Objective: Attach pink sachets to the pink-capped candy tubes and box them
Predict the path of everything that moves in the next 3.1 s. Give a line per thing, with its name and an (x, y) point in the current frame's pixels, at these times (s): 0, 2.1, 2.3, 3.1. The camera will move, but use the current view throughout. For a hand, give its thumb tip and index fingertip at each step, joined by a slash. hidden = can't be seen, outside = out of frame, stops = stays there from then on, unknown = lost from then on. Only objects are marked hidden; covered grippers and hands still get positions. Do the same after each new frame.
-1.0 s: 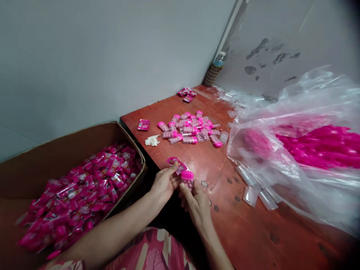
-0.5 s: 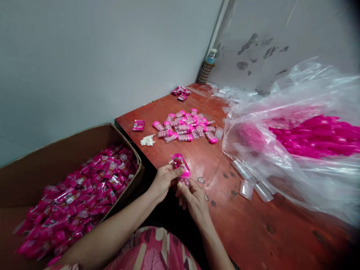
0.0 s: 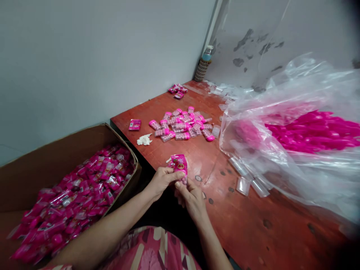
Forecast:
pink printed sachet: hidden (175, 169) (175, 169) (183, 167)
right hand: (178, 182)/(179, 188) outside (239, 171)/(241, 160) (185, 170)/(188, 163)

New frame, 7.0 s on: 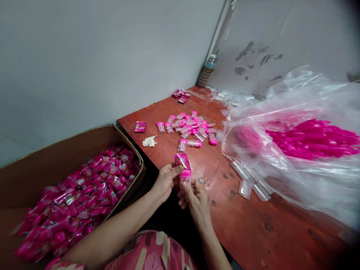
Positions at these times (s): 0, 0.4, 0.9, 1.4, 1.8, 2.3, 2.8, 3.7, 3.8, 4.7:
pink-capped candy tube: (185, 178) (188, 178) (189, 176) (176, 177) hidden hidden hidden hidden hidden hidden
pink printed sachet: (182, 160) (185, 163) (186, 166) (171, 169) hidden hidden hidden hidden hidden hidden
pink-capped candy tube: (182, 146) (182, 146) (182, 146) (182, 146) (182, 146) (182, 146) (182, 146) (182, 143) (180, 145) (183, 175)
pink printed sachet: (182, 169) (182, 169) (182, 169) (182, 169) (182, 169) (187, 168) (174, 171) (161, 169) (159, 165) (179, 159)
left hand: (183, 167)/(183, 168) (190, 173)/(189, 180) (190, 174)/(189, 183) (173, 176)/(175, 180) (179, 175)/(180, 165) (182, 173)/(186, 166) (175, 169)/(175, 174) (163, 166)/(161, 171) (162, 163)/(160, 167) (179, 157)/(179, 164)
right hand: (185, 183)/(184, 185) (188, 183)/(187, 186) (189, 183)/(187, 187) (185, 182)/(188, 181) (195, 182)/(195, 184) (191, 172)/(194, 167) (181, 150)/(183, 152) (179, 143)/(184, 147) (178, 144)/(184, 147) (185, 176)/(186, 178)

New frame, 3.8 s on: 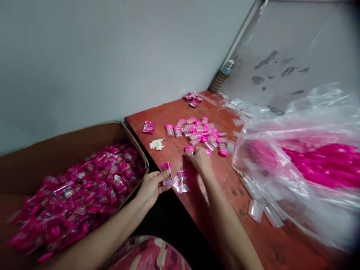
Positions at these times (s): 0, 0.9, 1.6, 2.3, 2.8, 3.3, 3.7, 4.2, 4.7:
pink-capped candy tube: (189, 151) (193, 188) (195, 187) (193, 188) (196, 188) (197, 189) (198, 190) (197, 189) (192, 196)
pink printed sachet: (166, 173) (191, 171) (195, 172) (192, 173) (196, 173) (195, 176) (199, 175) (194, 177) (190, 181)
left hand: (170, 171)/(168, 175) (191, 169)/(190, 176) (200, 182)/(196, 187) (197, 182)/(195, 188) (199, 183)/(197, 190) (200, 186)/(199, 192) (198, 183)/(200, 190) (200, 187)/(199, 193) (196, 190)/(196, 197)
right hand: (187, 152)/(193, 155) (195, 191)/(195, 192) (195, 194)/(198, 191) stops

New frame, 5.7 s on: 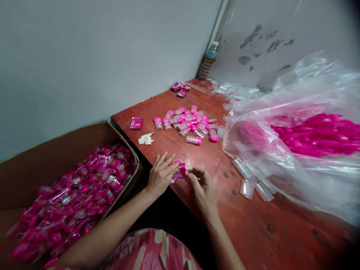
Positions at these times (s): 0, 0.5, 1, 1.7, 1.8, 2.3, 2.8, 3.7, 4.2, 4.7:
pink-capped candy tube: (193, 140) (193, 140) (193, 145) (181, 167) (178, 170) (180, 175) (183, 173) (182, 175) hidden hidden
pink printed sachet: (179, 169) (176, 171) (162, 164) (161, 155) (165, 156) (171, 158) (177, 157) (179, 166) hidden hidden
pink printed sachet: hidden hidden (173, 170) (173, 170) (173, 170) (173, 170) (173, 170) (173, 170) (173, 170) (184, 167)
left hand: (177, 170)/(182, 164) (180, 171)/(181, 178) (166, 164)/(165, 168) (161, 153)/(162, 155) (164, 154)/(165, 155) (170, 157)/(171, 160) (180, 164)/(180, 167) (183, 175)/(183, 180) (172, 175)/(171, 162) (178, 173)/(183, 166)
right hand: (191, 175)/(192, 171) (187, 159)/(188, 157) (195, 154)/(188, 147) (182, 169)/(185, 171) (178, 176)/(181, 178) (180, 179)/(182, 181) (181, 179)/(183, 181) (182, 181)/(186, 175) (194, 177)/(193, 179) (189, 171)/(191, 166)

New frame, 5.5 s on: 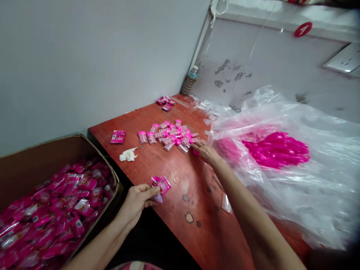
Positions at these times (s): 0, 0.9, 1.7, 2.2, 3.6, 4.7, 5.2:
pink-capped candy tube: (196, 149) hidden (170, 196) (168, 200) hidden hidden hidden
pink printed sachet: (157, 188) (161, 179) (165, 182) (165, 188) hidden hidden hidden
pink-capped candy tube: hidden hidden hidden hidden hidden (189, 135) (190, 159)
pink printed sachet: (164, 184) hidden hidden hidden (162, 187) (152, 193) (149, 176)
left hand: (160, 187)/(158, 193) (162, 179)/(162, 182) (172, 190)/(173, 197) (170, 194)/(171, 199) (161, 192)/(164, 186) (152, 188)/(151, 195) (148, 175)/(147, 176)

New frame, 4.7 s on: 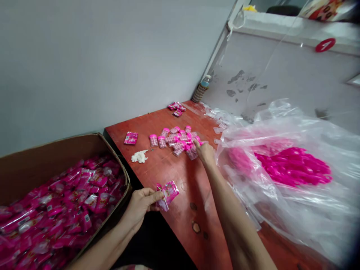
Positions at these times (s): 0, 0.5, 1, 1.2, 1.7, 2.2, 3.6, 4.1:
pink-capped candy tube: (199, 143) (200, 167) (185, 206) (184, 207) (181, 205) (181, 202) (180, 204) (174, 208)
pink printed sachet: (161, 197) (159, 180) (176, 187) (182, 187) (178, 191) (177, 187) (178, 192) (170, 191)
left hand: (163, 192)/(161, 199) (158, 178)/(157, 179) (179, 189)/(180, 193) (183, 194)/(183, 197) (188, 202)/(184, 209) (186, 201)/(183, 206) (181, 203)/(180, 216) (177, 205)/(177, 212)
right hand: (194, 142)/(198, 147) (196, 168)/(193, 172) (183, 213)/(179, 216) (183, 215)/(178, 218) (181, 213)/(175, 217) (180, 213)/(177, 219) (181, 212)/(176, 220) (178, 219)/(180, 212)

